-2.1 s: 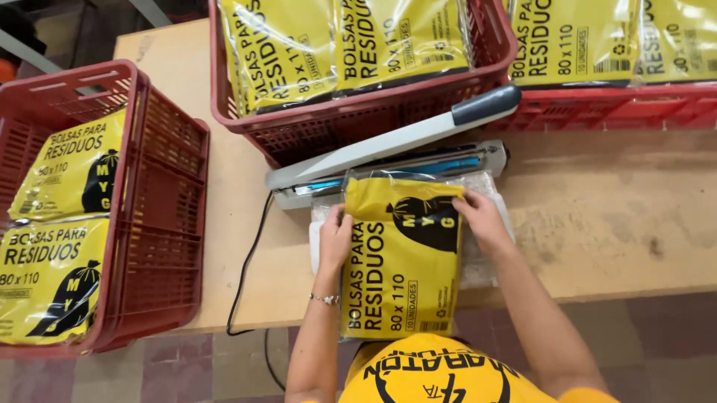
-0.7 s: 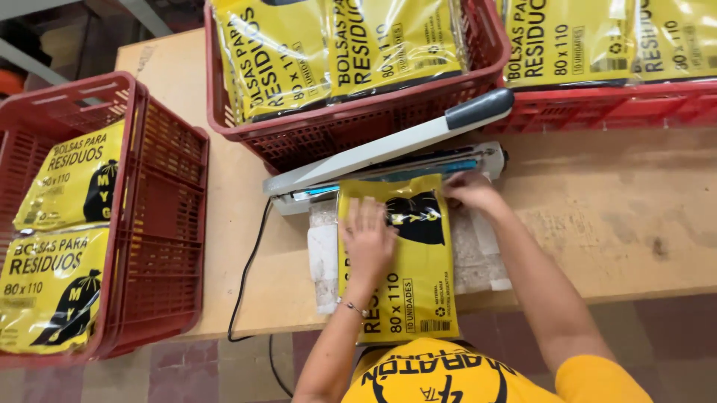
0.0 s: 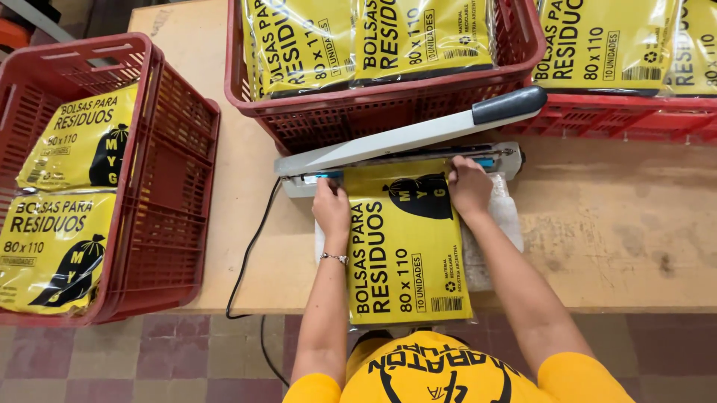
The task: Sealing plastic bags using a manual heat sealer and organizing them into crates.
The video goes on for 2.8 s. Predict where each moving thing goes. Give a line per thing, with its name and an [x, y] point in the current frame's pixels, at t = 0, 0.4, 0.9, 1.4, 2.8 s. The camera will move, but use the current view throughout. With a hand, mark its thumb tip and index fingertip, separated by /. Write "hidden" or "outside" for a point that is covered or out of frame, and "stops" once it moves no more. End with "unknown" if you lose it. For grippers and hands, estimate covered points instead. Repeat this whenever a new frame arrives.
gray manual heat sealer with lever: [406, 144] [406, 144] [401, 151] [397, 162] [399, 159]
left hand: [339, 189]/[335, 185] [341, 187]/[335, 186] [340, 186]/[335, 185] [357, 203]/[337, 195] [368, 206]/[344, 206]
right hand: [452, 173]/[453, 169] [456, 166]/[460, 165] [399, 133]/[415, 136] [393, 148]/[411, 146] [403, 131]/[408, 135]

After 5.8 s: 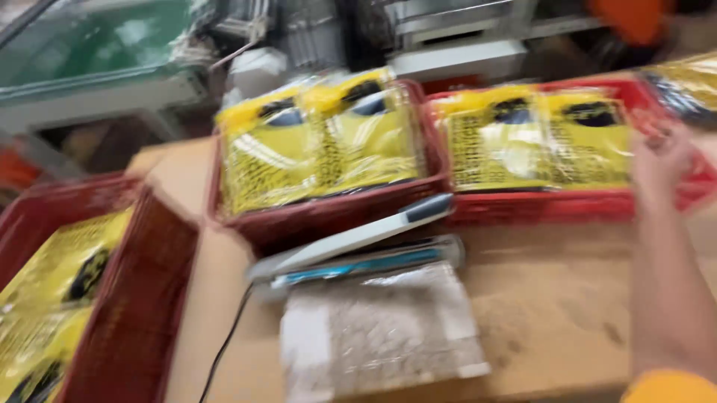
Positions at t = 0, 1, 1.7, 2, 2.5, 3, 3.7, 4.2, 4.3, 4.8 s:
yellow pack of trash bags: [34, 360] outside outside [245, 333] [374, 352] [375, 348] [376, 346] [373, 344] [370, 343] [366, 341]
left hand: [203, 374]/[200, 384] [58, 329]/[85, 320] outside [149, 311]/[158, 322] [316, 289]/[316, 291] [314, 288]/[312, 290] [305, 289]/[302, 291] [400, 320]/[384, 291] stops

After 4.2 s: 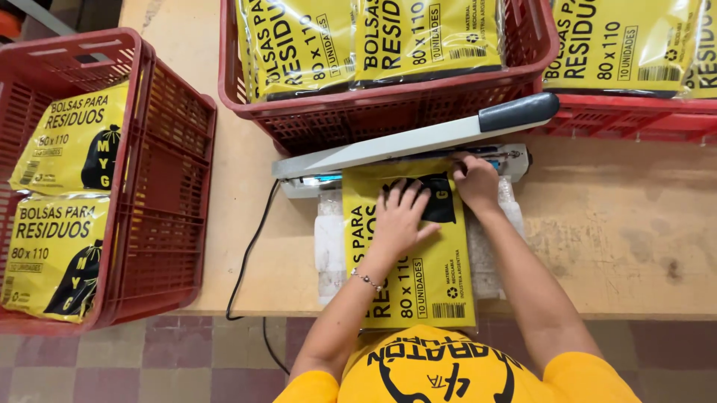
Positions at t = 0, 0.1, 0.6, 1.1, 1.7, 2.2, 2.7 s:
gray manual heat sealer with lever: [411, 144] [411, 144] [405, 148] [398, 161] stops
left hand: [439, 224]/[426, 192] [445, 227]/[431, 191] [443, 227]/[430, 189] [434, 229]/[425, 191] [358, 219]/[335, 208] [365, 212]/[345, 213] [372, 220]/[343, 211]
right hand: [454, 166]/[456, 157] [455, 164]/[456, 156] [418, 116]/[432, 115] [413, 148]/[427, 141] stops

